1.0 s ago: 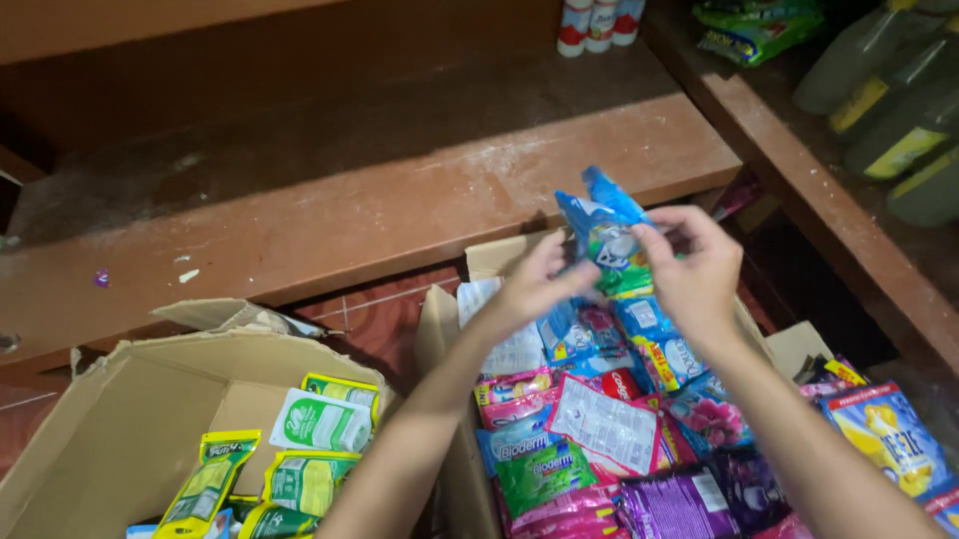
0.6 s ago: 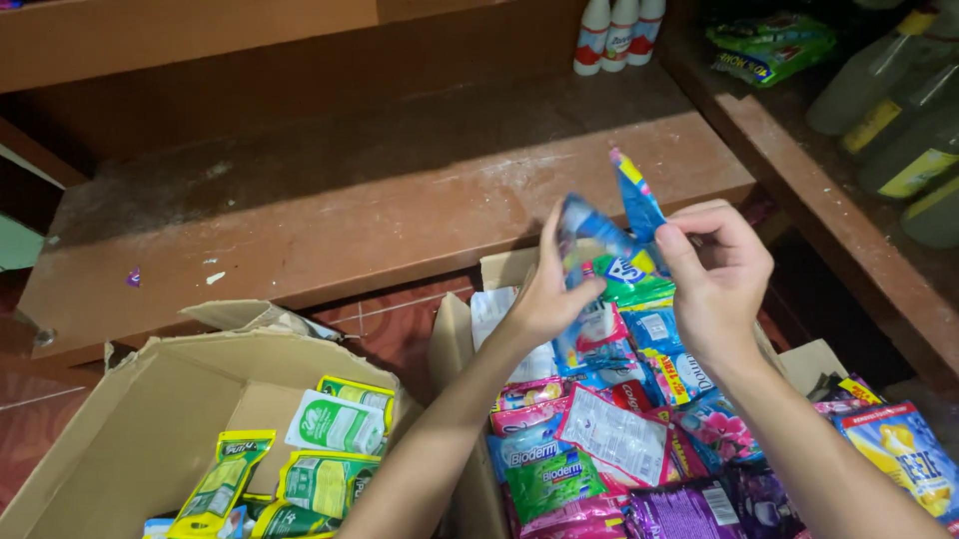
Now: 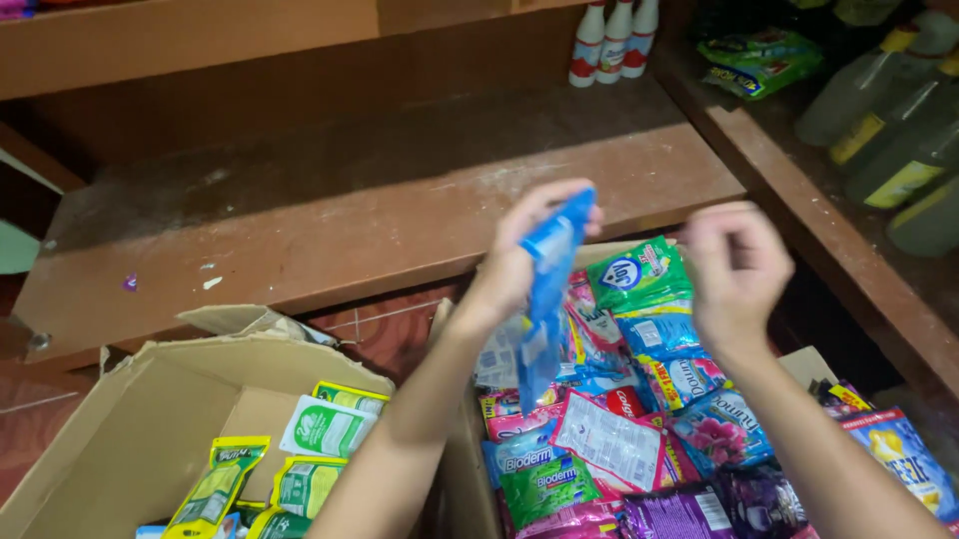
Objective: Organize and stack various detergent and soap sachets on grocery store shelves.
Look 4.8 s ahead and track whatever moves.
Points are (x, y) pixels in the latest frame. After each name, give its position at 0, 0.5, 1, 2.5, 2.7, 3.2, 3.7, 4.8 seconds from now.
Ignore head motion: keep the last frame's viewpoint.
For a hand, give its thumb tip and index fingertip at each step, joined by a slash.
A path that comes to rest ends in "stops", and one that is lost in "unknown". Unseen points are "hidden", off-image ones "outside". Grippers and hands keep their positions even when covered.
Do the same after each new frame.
blue Downy sachet strip: (547, 284) (622, 284) (645, 252) (565, 294) (563, 299) (551, 304) (529, 297) (578, 313)
left hand: (554, 211)/(571, 180) (606, 249)/(612, 216) (661, 272)/(638, 222) (509, 210)/(563, 233) (538, 222)/(582, 267) (563, 263)/(585, 274) (499, 224)/(555, 263) (550, 260)/(536, 263)
right hand: (719, 215)/(713, 232) (653, 224)/(654, 228) (708, 176)/(714, 189) (578, 285)/(576, 253) (576, 290)/(580, 270) (621, 346)/(598, 273) (611, 281)/(600, 285) (575, 288)/(594, 248)

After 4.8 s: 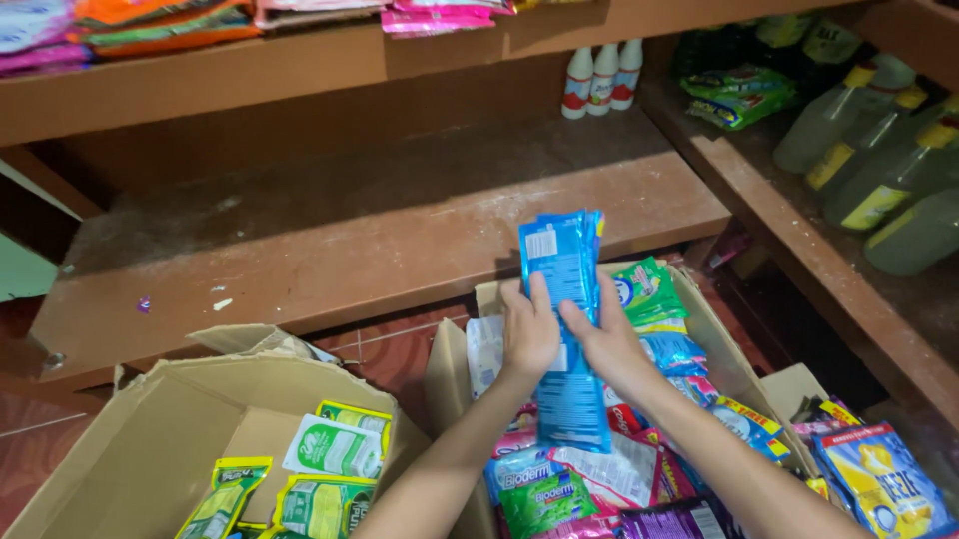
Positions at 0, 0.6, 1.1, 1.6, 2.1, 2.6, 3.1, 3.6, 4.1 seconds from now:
blue Downy sachet strip: (566, 326) (612, 257) (714, 155) outside outside outside outside outside outside
left hand: (540, 275)/(527, 279) (585, 257)/(559, 200) (601, 110)/(582, 45) outside outside outside outside (419, 6)/outside (454, 39)/outside
right hand: (563, 302)/(580, 265) (634, 227)/(617, 211) (742, 87)/(697, 73) outside outside outside outside outside outside

